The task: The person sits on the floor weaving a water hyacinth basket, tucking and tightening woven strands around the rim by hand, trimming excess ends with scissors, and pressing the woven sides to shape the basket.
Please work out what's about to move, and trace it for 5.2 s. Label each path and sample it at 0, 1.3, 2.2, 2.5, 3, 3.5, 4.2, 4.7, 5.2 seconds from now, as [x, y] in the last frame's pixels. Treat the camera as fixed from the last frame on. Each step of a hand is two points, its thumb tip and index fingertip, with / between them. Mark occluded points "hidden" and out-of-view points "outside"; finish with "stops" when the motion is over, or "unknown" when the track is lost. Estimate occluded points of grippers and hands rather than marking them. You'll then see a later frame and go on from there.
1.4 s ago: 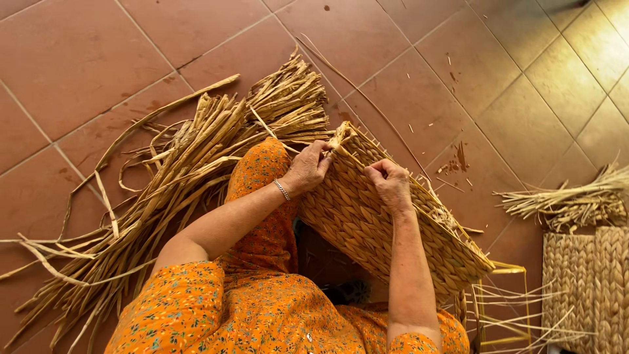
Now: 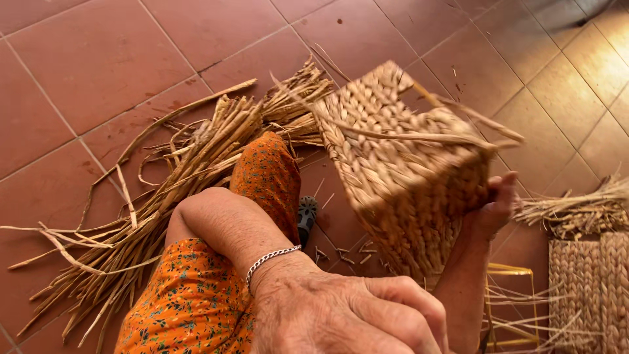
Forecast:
woven water hyacinth basket with handle cutouts: [405, 167] [379, 240] [401, 253] [390, 249] [384, 244] [384, 244] [386, 253] [406, 257] [401, 252]
left hand: outside [338, 216]/[337, 159] [404, 256]/[428, 249] [448, 266]/[472, 265] [448, 260]/[458, 255] [445, 258]/[455, 252] [433, 268]/[429, 250] [378, 182]/[385, 178] [398, 276]/[423, 270]
right hand: [507, 180]/[487, 187] [465, 307]/[463, 291] [459, 278]/[476, 276] [458, 279]/[472, 274] [456, 273]/[467, 265] [454, 271]/[463, 264] [442, 293]/[451, 287] [444, 284]/[458, 282] [421, 291]/[427, 286]

